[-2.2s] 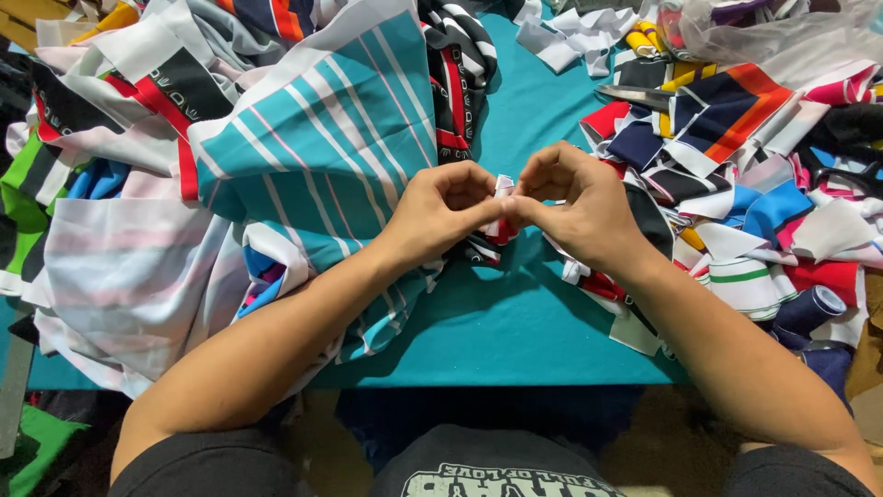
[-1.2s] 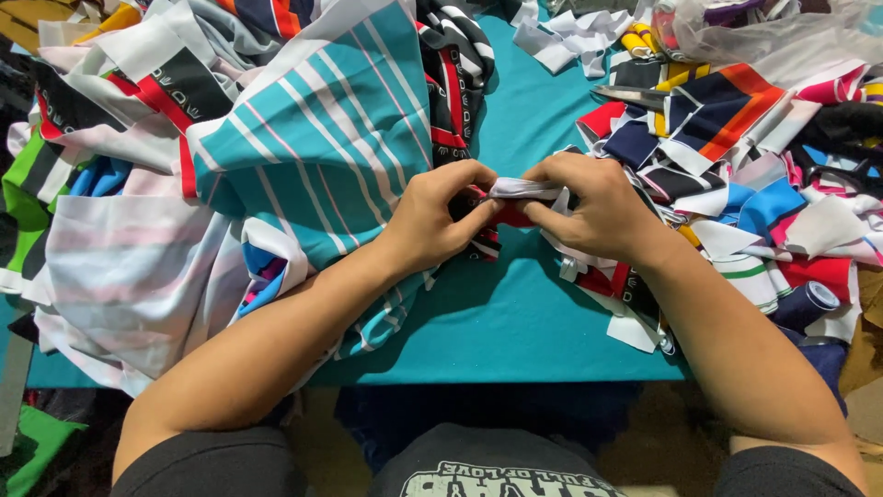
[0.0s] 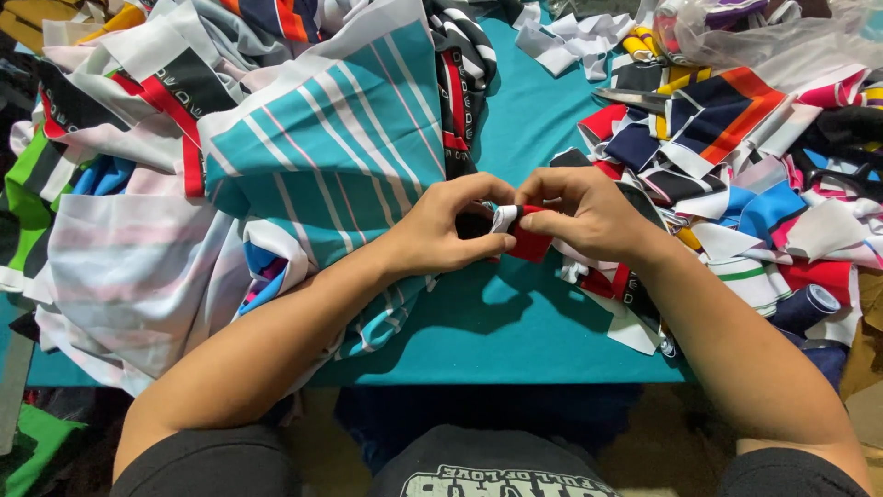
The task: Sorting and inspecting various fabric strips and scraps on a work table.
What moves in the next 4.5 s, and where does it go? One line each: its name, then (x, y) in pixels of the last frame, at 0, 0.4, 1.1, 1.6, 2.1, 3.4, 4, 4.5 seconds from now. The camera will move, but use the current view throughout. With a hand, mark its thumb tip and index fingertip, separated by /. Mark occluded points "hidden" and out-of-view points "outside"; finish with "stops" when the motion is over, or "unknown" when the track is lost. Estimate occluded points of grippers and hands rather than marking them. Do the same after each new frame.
red, black and white fabric strip: (521, 229) (514, 204) (514, 203) (508, 203) (520, 189) hidden hidden hidden
left hand: (517, 238)/(528, 206) (512, 208)/(516, 201) (497, 202)/(505, 172) (499, 202)/(508, 179) (501, 204)/(506, 181) (684, 135)/(711, 92) (745, 341)/(821, 307) (732, 280)/(793, 274)
right hand: (520, 219)/(511, 210) (513, 213)/(507, 192) (523, 199)/(512, 189) (529, 205)/(501, 187) (534, 205)/(525, 184) unknown

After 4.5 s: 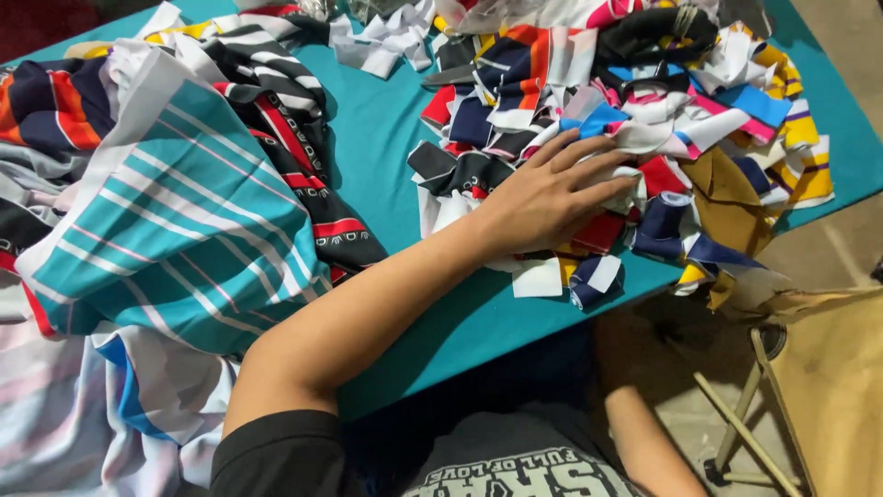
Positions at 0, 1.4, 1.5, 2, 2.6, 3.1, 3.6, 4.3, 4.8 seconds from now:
navy fabric strip with white ends: hidden (536, 60) (504, 99) (349, 199) (389, 187) (388, 186) (365, 191) (368, 198) (367, 212)
left hand: (597, 206)/(634, 183) (415, 118)/(380, 142) (386, 140)/(346, 161) (321, 179)/(314, 212) (373, 220)/(382, 213) (368, 216)/(371, 196) (309, 184)/(324, 176) (359, 197)/(338, 166) (342, 187)/(347, 172)
right hand: (602, 322)/(603, 320) (634, 27)/(687, 3) (596, 27)/(654, 19) (357, 198)/(367, 199) (403, 200)/(377, 198) (397, 197)/(361, 185) (387, 213)/(341, 182) (367, 213)/(335, 201) (363, 219)/(334, 217)

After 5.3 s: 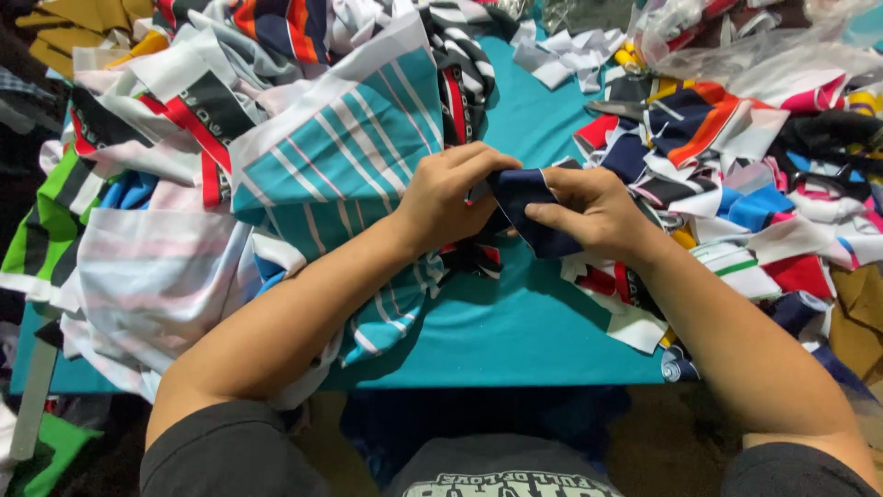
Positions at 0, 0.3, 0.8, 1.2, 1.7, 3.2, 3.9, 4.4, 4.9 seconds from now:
left hand: (504, 186)/(519, 171) (504, 191)/(519, 177) (503, 197)/(514, 183) (503, 198)/(514, 186) (504, 199)/(512, 187) (505, 201)/(511, 191) (503, 196)/(511, 187) (503, 195)/(514, 188) (500, 195)/(513, 177)

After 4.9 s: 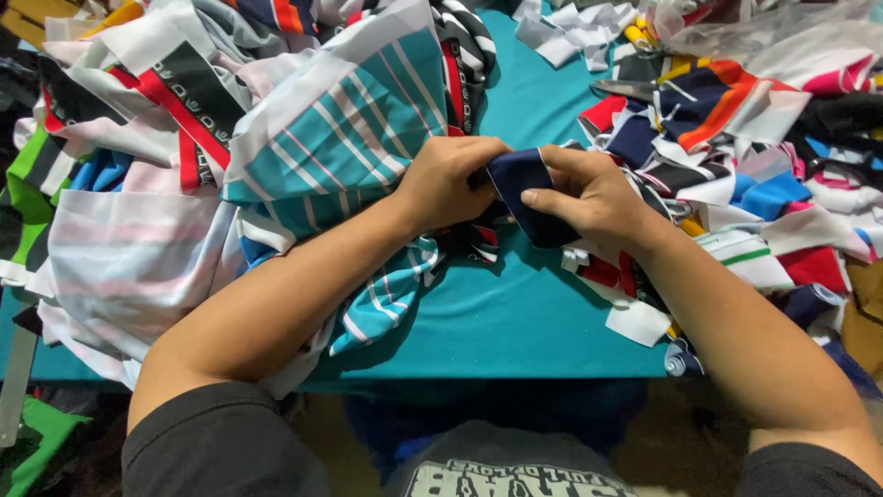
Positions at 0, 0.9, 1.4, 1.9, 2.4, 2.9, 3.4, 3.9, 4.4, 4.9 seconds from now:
navy fabric strip with white ends: (524, 189) (540, 178) (557, 166) (554, 121) (542, 163) (505, 196) (506, 153) (530, 154) (563, 136) (507, 130)
left hand: (502, 180)/(516, 161) (517, 167)/(547, 132) (563, 135)/(591, 116) (525, 58)/(547, 30) (480, 172)/(489, 81) (519, 182)/(517, 180) (458, 141)/(436, 153) (434, 129)/(436, 137) (436, 127)/(444, 129) (498, 162)/(501, 170)
right hand: (520, 196)/(501, 175) (526, 191)/(513, 169) (563, 162)/(552, 139) (564, 194)/(567, 203) (586, 170)/(581, 179) (529, 202)/(520, 203) (630, 151)/(617, 165) (666, 192)/(661, 176) (755, 137)/(749, 125) (605, 150)/(586, 125)

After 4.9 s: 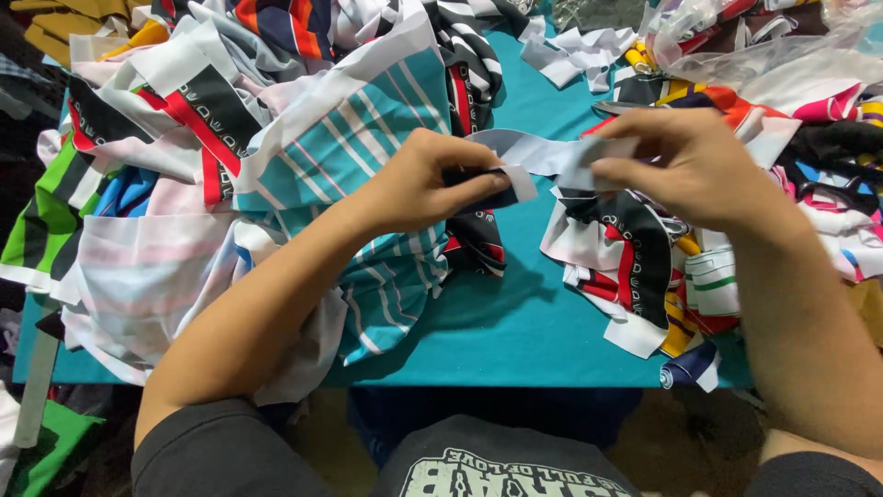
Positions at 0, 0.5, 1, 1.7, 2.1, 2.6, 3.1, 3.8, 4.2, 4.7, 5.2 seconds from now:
navy fabric strip with white ends: (513, 152) (512, 164) (518, 168) (576, 155) (609, 128) (584, 84) (574, 113) (595, 144) (581, 155) (496, 201) (488, 212)
left hand: (505, 183)/(508, 190) (521, 197)/(529, 197) (520, 191)/(516, 175) (503, 197)/(476, 202) (481, 187)/(479, 202) (449, 87)/(429, 112) (451, 148)/(447, 115) (479, 206)/(475, 209) (478, 205)/(480, 204) (481, 210)/(490, 203) (480, 217)/(481, 185)
right hand: (606, 172)/(588, 148) (534, 188)/(533, 181) (537, 182)/(522, 194) (697, 97)/(707, 125) (761, 71)/(754, 80) (753, 71)/(746, 91) (733, 70)/(724, 93) (728, 63)/(716, 79) (699, 64)/(694, 73) (504, 191)/(497, 187) (495, 196)/(495, 193)

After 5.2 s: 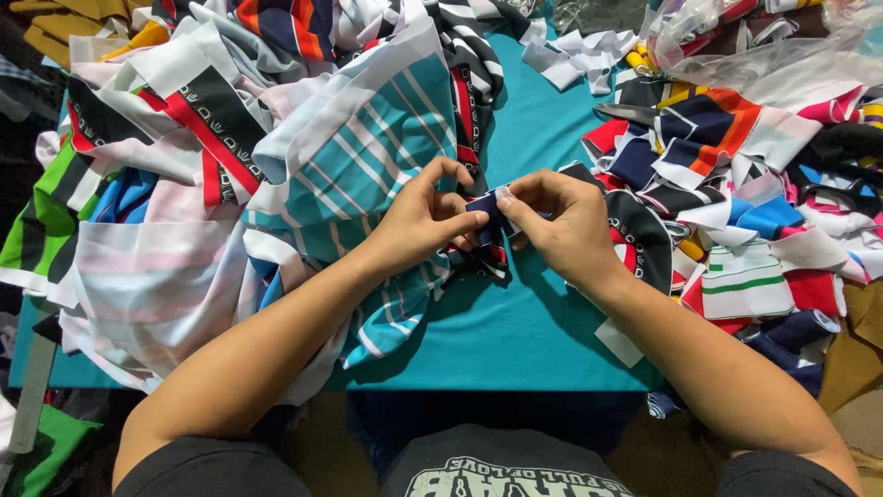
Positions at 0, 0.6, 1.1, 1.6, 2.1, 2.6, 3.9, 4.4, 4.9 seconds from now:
navy fabric strip with white ends: (491, 217) (496, 221) (498, 219) (508, 204) (509, 206) (500, 204) (502, 200) (494, 175) (511, 166)
left hand: (483, 221)/(483, 189) (484, 210)/(490, 203) (486, 218)/(498, 210) (484, 224)/(494, 219) (489, 231)/(493, 204) (490, 235)/(494, 196) (442, 174)/(463, 165) (434, 161)/(451, 156) (445, 168)/(457, 158)
right hand: (499, 201)/(498, 198) (503, 199)/(502, 198) (496, 207)/(495, 204) (487, 220)/(485, 216) (489, 218)/(482, 216) (509, 221)/(487, 223) (538, 223)/(537, 208) (545, 183)/(539, 176) (566, 150)/(564, 147)

